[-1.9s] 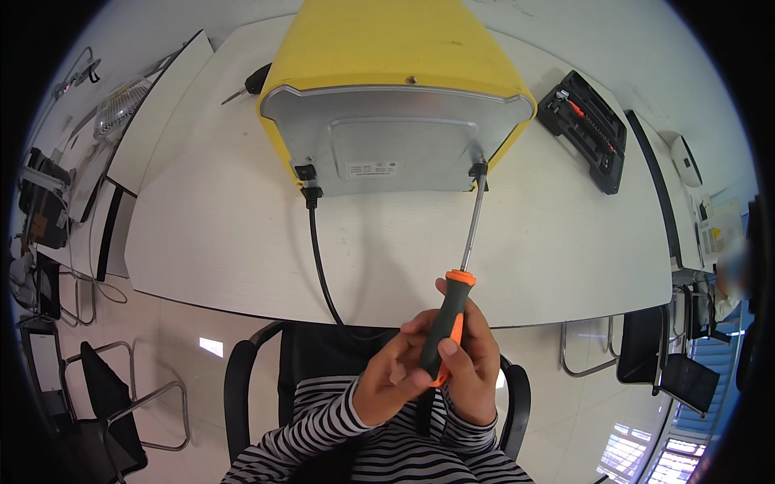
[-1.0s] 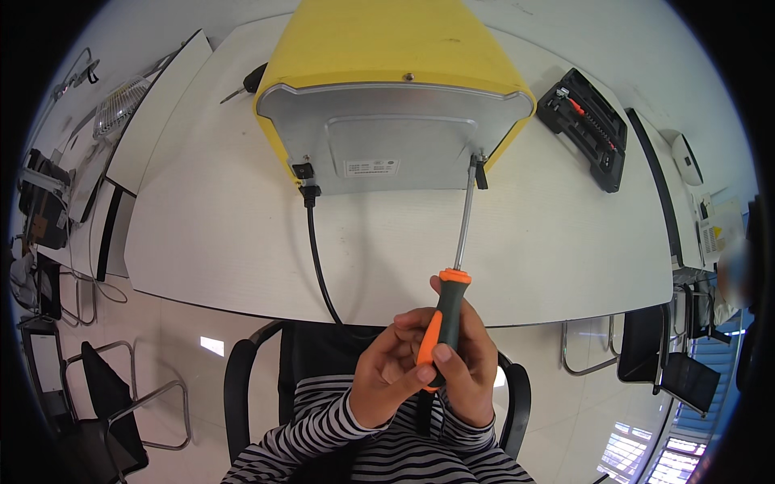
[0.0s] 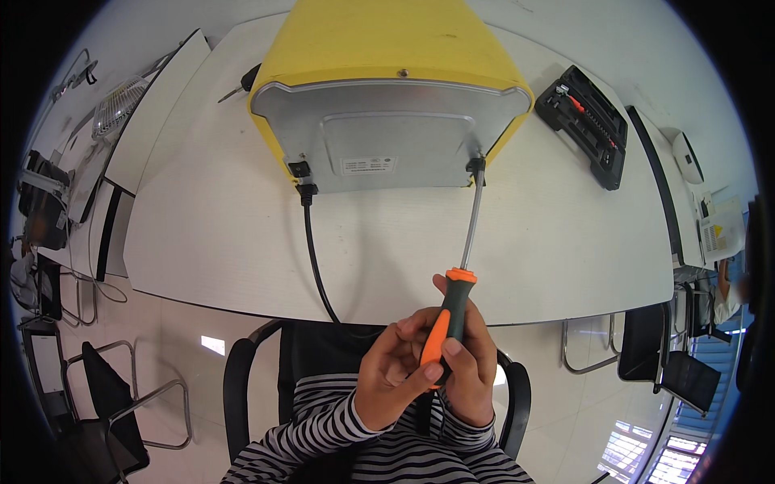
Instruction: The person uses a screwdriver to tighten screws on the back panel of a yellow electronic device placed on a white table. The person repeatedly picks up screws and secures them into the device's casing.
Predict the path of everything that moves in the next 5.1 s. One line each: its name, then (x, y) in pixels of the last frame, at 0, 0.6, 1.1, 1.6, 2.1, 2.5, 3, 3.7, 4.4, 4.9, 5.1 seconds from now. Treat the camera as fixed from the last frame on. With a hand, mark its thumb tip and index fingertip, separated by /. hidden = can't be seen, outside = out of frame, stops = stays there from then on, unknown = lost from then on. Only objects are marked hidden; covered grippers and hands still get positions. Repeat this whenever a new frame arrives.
orange and dark green screwdriver: (458, 289) (465, 290) (460, 289) (469, 289) (461, 287) (448, 289) (502, 293) (492, 285) (525, 281) (484, 287) (483, 287)
left hand: (438, 365)/(431, 322) (428, 361)/(457, 345) (456, 391)/(427, 339) (448, 362)/(464, 351) (442, 363)/(443, 346) (425, 351)/(453, 342) (460, 380)/(466, 345) (462, 390)/(473, 364) (463, 396)/(476, 371) (466, 364)/(487, 351) (470, 373)/(477, 344)
right hand: (448, 339)/(444, 281) (468, 338)/(439, 285) (450, 337)/(458, 282) (481, 333)/(453, 281) (445, 330)/(460, 291) (453, 328)/(441, 291) (488, 310)/(492, 281) (487, 299)/(494, 276) (541, 286)/(497, 280) (503, 293)/(453, 279) (498, 303)/(470, 272)

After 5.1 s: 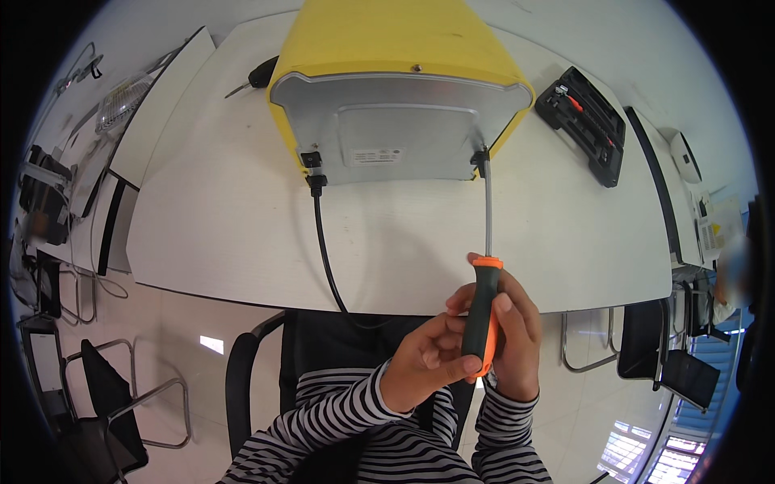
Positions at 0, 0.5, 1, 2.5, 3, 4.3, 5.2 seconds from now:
orange and dark green screwdriver: (487, 276) (485, 277) (477, 274) (486, 277) (506, 280) (507, 283) (520, 176)
left hand: (475, 361)/(482, 333) (463, 351)/(483, 339) (469, 358)/(458, 321) (461, 358)/(462, 325) (358, 378)/(361, 376) (264, 437)/(266, 436) (258, 148)/(302, 124)
right hand: (502, 290)/(474, 262) (499, 290)/(469, 258) (464, 310)/(463, 268) (488, 306)/(467, 265) (512, 301)/(485, 270) (505, 300)/(494, 274) (504, 183)/(500, 171)

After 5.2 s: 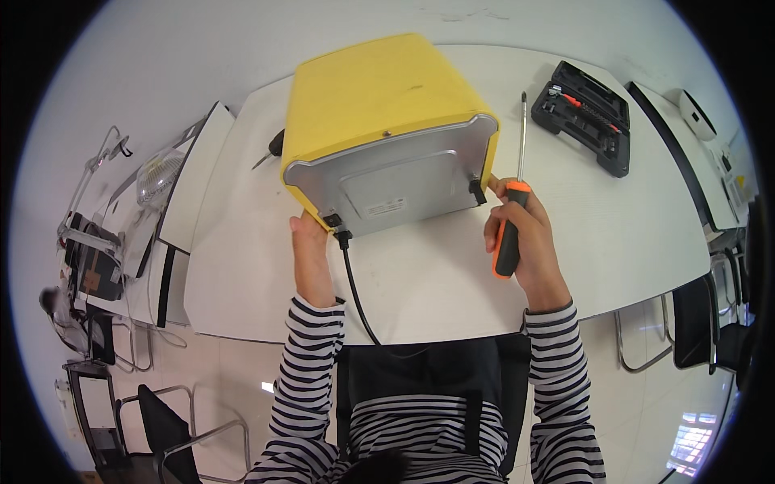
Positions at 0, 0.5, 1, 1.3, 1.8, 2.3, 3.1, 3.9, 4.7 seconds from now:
orange and dark green screwdriver: (517, 196) (523, 269) (485, 361) (473, 368) stops
yellow electronic device with metal back panel: (387, 131) (375, 174) (375, 188) stops
left hand: (283, 218)/(318, 189) (265, 279)/(294, 236) (448, 407)/(459, 385) (450, 413)/(465, 396) (452, 415)/(469, 398) (451, 411)/(467, 395) (451, 413)/(468, 398) (451, 413)/(468, 398) (466, 428)/(470, 399)
right hand: (502, 207)/(498, 195) (504, 288)/(503, 268) (464, 375)/(455, 363) (455, 378)/(435, 368) (455, 378)/(434, 367) (451, 375)/(430, 363) (454, 375)/(434, 364) (452, 373)/(432, 364) (463, 379)/(451, 343)

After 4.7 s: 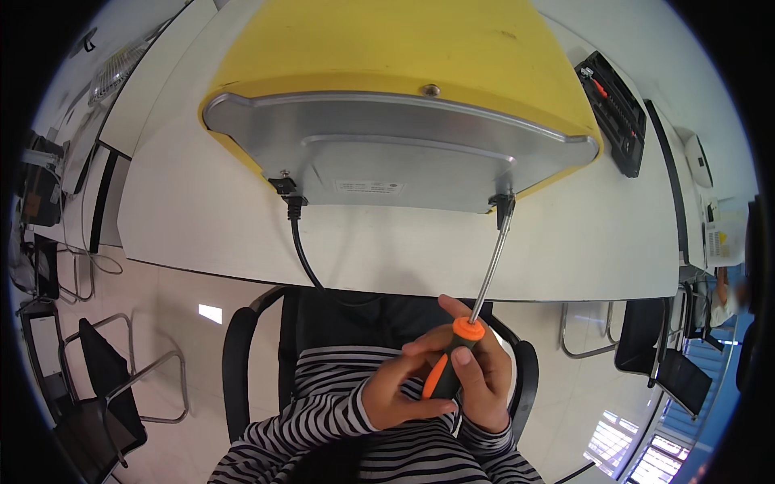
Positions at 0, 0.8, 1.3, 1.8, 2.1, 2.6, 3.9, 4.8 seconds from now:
orange and dark green screwdriver: (467, 330) (471, 335) (466, 327) (470, 333) (472, 329) (468, 331) (501, 318) (505, 333)
left hand: (446, 401)/(450, 366) (435, 395)/(460, 375) (442, 401)/(433, 354) (428, 398)/(454, 374) (444, 404)/(441, 362) (428, 395)/(459, 379) (442, 382)/(447, 356) (473, 414)/(494, 395)
right hand: (459, 348)/(446, 302) (461, 355)/(421, 314) (444, 356)/(437, 311) (472, 348)/(419, 338) (458, 352)/(448, 322) (473, 345)/(425, 335) (505, 330)/(492, 300) (528, 350)/(482, 325)

